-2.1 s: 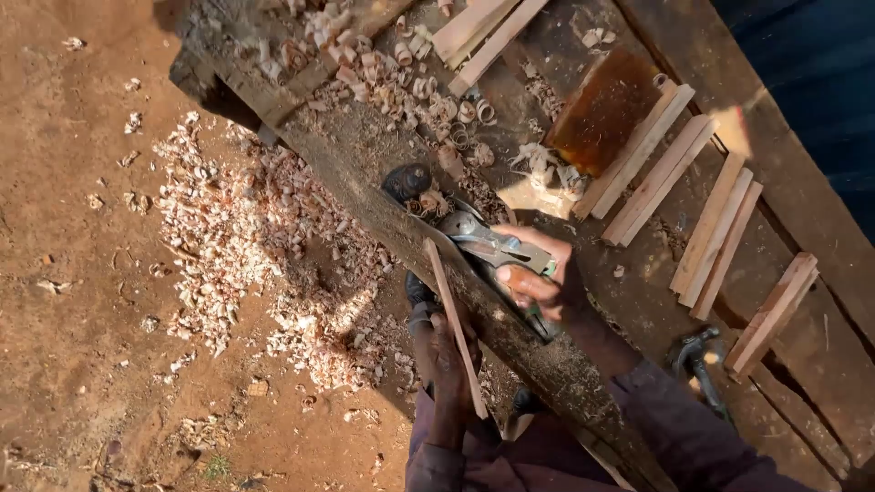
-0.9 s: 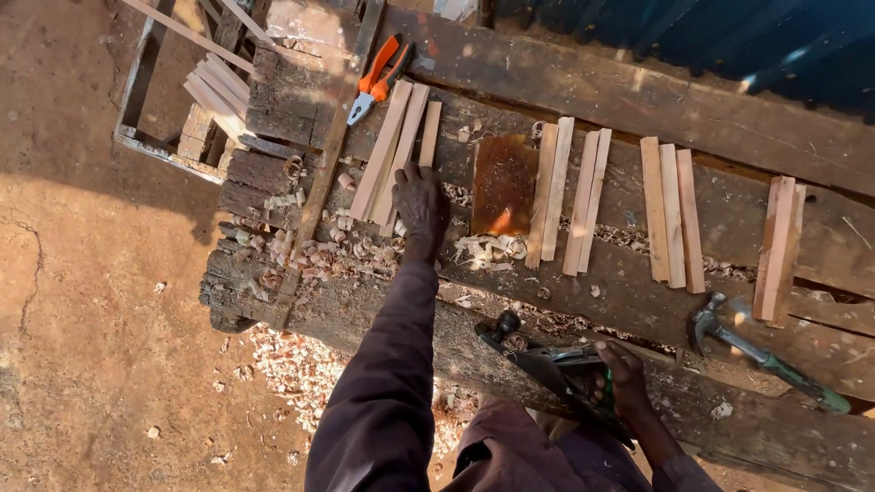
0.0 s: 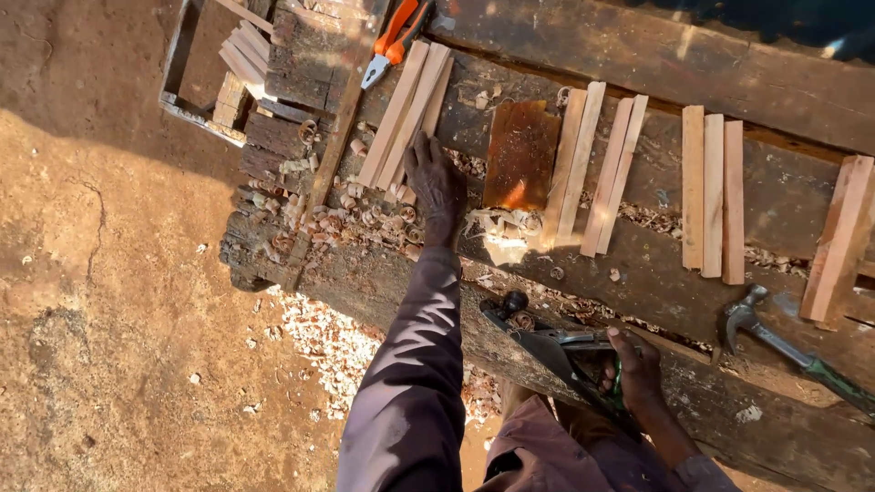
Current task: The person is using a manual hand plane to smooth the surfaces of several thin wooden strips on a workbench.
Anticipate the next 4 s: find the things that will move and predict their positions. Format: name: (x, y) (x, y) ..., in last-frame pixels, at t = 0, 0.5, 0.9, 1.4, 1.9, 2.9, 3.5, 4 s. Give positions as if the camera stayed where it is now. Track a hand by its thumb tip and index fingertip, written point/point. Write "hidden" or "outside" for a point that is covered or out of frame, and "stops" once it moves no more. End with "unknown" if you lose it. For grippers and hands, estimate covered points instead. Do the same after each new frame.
metal hand plane: (563, 358) (562, 358) (565, 359) (565, 358) (582, 365) (544, 349) (570, 365) (572, 351)
thin wooden strip: (692, 187) (692, 187) (692, 187) (692, 187) (692, 187) (671, 237) (505, 354) (467, 354)
left hand: (437, 169)/(433, 139) (412, 251)/(400, 251) (413, 248)/(395, 250) (550, 230)/(545, 234) (626, 218)/(614, 219) (661, 299)/(647, 304) (515, 379)/(488, 369) (493, 347)/(493, 339)
right hand: (612, 332)/(602, 332) (616, 329)/(600, 349) (613, 330)/(597, 348) (611, 330)/(600, 335) (614, 330)/(601, 342) (607, 329)/(597, 351) (619, 328)/(611, 357) (622, 325)/(613, 349)

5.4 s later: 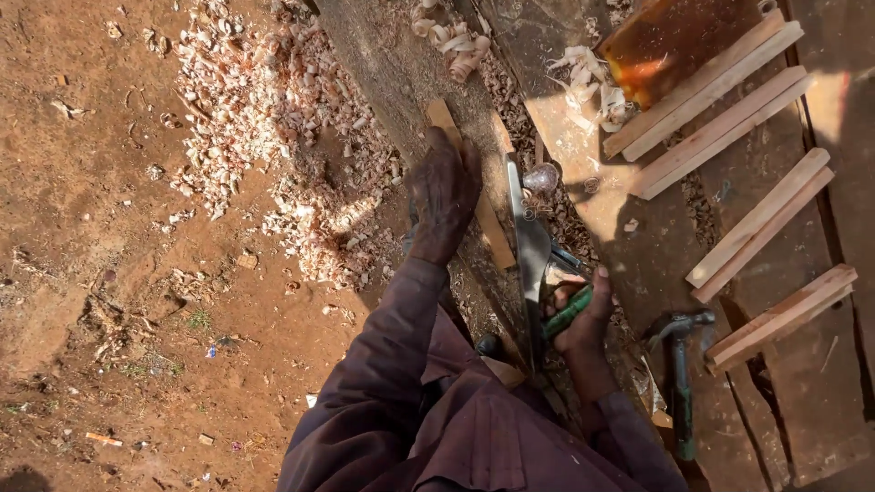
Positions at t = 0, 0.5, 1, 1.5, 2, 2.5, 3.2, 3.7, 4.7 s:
metal hand plane: (537, 253) (542, 267) (523, 304) (472, 150) (526, 295) (443, 128) (482, 236) (498, 233) (521, 288)
thin wooden strip: (474, 191) (478, 198) (468, 168) (483, 236) (462, 171) (488, 246) (445, 127) (450, 163) (455, 173)
left hand: (471, 144)/(451, 142) (462, 133)/(444, 134) (473, 125)/(378, 113) (399, 174)/(421, 183) (464, 180)/(415, 177) (462, 187)/(444, 201) (422, 196)/(449, 199) (463, 186)/(443, 198) (457, 184)/(440, 203)
right hand: (609, 271)/(564, 293) (610, 295)/(589, 311) (524, 362)/(548, 314) (463, 162)/(479, 126) (520, 337)/(528, 302) (432, 137)/(448, 93) (491, 276)/(502, 243) (536, 261)/(528, 238) (540, 334)/(555, 306)

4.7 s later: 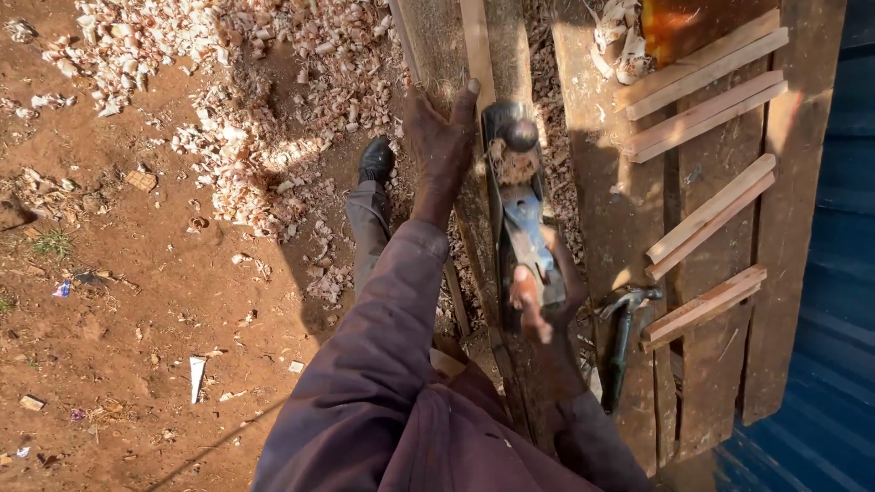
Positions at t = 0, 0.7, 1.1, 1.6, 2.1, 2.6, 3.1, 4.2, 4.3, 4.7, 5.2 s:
metal hand plane: (522, 216) (511, 45) outside (524, 251) outside (524, 236) outside outside outside (599, 117) (570, 324)
thin wooden strip: (480, 61) (494, 151) (486, 145) (478, 76) (491, 155) (475, 73) (485, 88) (475, 121) (501, 166) (498, 113) (491, 96)
left hand: (473, 83)/(443, 106) (463, 78)/(446, 107) (471, 83)/(440, 101) (473, 81)/(443, 104) (470, 70)/(447, 87) (473, 82)/(442, 105) (482, 81)/(444, 104) (447, 86)/(438, 115) (453, 106)/(445, 135) (465, 89)/(456, 120) (512, 122)/(487, 119)
right hand: (534, 269)/(555, 240) (517, 76)/(524, 18) outside (522, 312)/(545, 274) outside (532, 286)/(548, 243) outside (517, 74)/(516, 70) outside (605, 154)/(627, 105) (571, 372)/(584, 335)

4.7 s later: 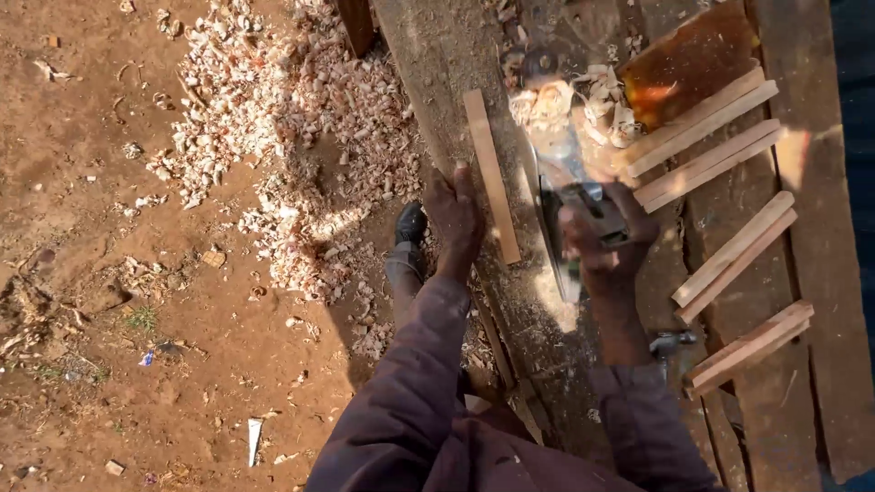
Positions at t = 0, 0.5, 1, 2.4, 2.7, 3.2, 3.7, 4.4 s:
metal hand plane: (563, 178) (581, 361) (581, 343) (582, 338) (581, 335) (579, 328) (551, 289) (491, 54)
thin wooden strip: (491, 176) (484, 164) (484, 187) (488, 162) (493, 172) (496, 174) (484, 159) (501, 178)
left hand: (460, 161)/(456, 185) (504, 183)/(481, 183) (487, 190)/(474, 218) (494, 151)/(476, 149) (497, 160)/(486, 159) (478, 121)/(409, 119) (473, 117)/(398, 115) (451, 101)/(431, 124)
right hand: (572, 208)/(588, 164) (587, 408)/(597, 370) (587, 391)/(597, 355) (588, 383)/(594, 348) (588, 383)/(594, 348) (586, 382)/(594, 346) (562, 343)/(573, 298) (479, 62)/(499, 32)

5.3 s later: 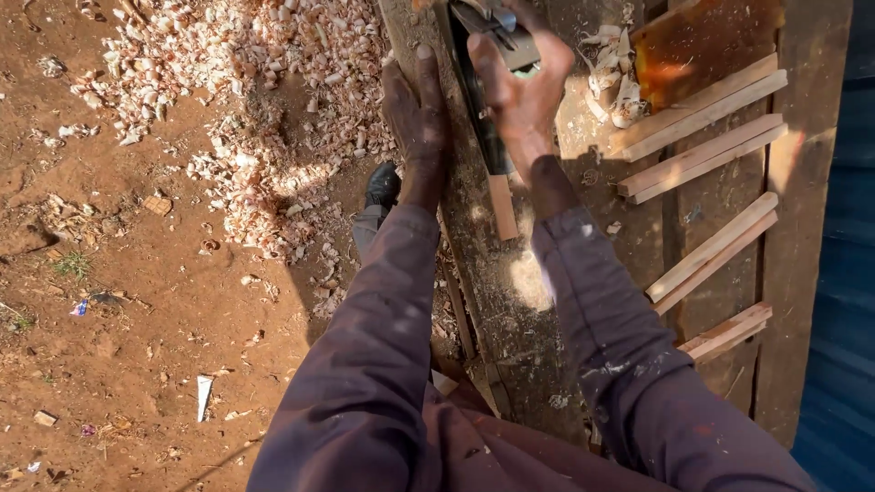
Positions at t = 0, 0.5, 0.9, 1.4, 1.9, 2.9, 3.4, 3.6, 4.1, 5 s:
metal hand plane: (492, 34) (528, 239) (496, 95) (520, 158) (503, 107) (513, 175) (545, 48) (569, 291) (559, 366) (562, 348)
thin wooden strip: (502, 205) (478, 90) (508, 222) (487, 161) (491, 153) (491, 153) (491, 153) (491, 153) (485, 133) (480, 142)
left hand: (436, 64)/(429, 83) (462, 74)/(426, 81) (434, 57)/(430, 86) (463, 70)/(424, 80) (440, 48)/(424, 80) (443, 51)/(422, 84) (416, 54)/(424, 88) (415, 60)/(416, 89) (501, 184)/(491, 173) (507, 182)/(493, 169)
right hand: (485, 53)/(503, 24) (536, 287)/(546, 251) (508, 123)/(516, 100) (533, 206)/(553, 162) (525, 141)/(528, 119) (516, 235)/(534, 195) (536, 141)/(572, 100) (583, 339)/(598, 295) (562, 419)/(577, 379) (563, 398)/(574, 360)

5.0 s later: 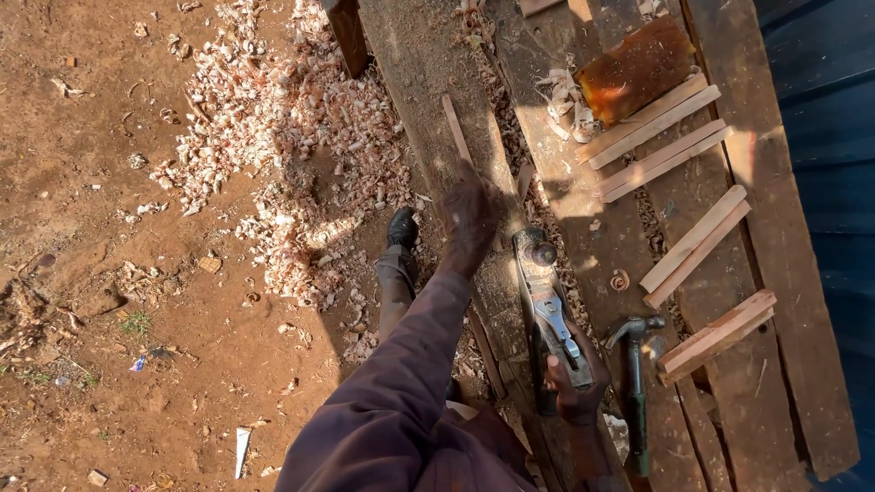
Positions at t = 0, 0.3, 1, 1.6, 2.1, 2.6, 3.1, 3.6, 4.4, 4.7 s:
metal hand plane: (551, 314) (550, 311) (550, 302) (524, 290) (471, 58) (514, 276) (459, 75) (542, 139) (539, 298) (502, 313)
thin wooden strip: (463, 154) (468, 146) (469, 166) (472, 154) (473, 161) (462, 145) (487, 202) (460, 159) (458, 173) (451, 159)
left hand: (489, 185)/(475, 173) (483, 179)/(474, 169) (501, 241)/(456, 190) (501, 242)/(479, 180) (502, 238)/(474, 169) (495, 238)/(468, 177) (507, 238)/(481, 174) (485, 249)/(469, 183) (468, 204)/(471, 223) (446, 188)/(449, 223)
right hand: (556, 356)/(564, 325) (555, 356)/(563, 324) (560, 341)/(571, 309) (529, 334)/(547, 297) (462, 51)/(499, 46) (521, 313)/(530, 283) (460, 97)/(477, 64) (559, 188)/(574, 149) (563, 338)/(578, 289) (535, 364)/(539, 314)

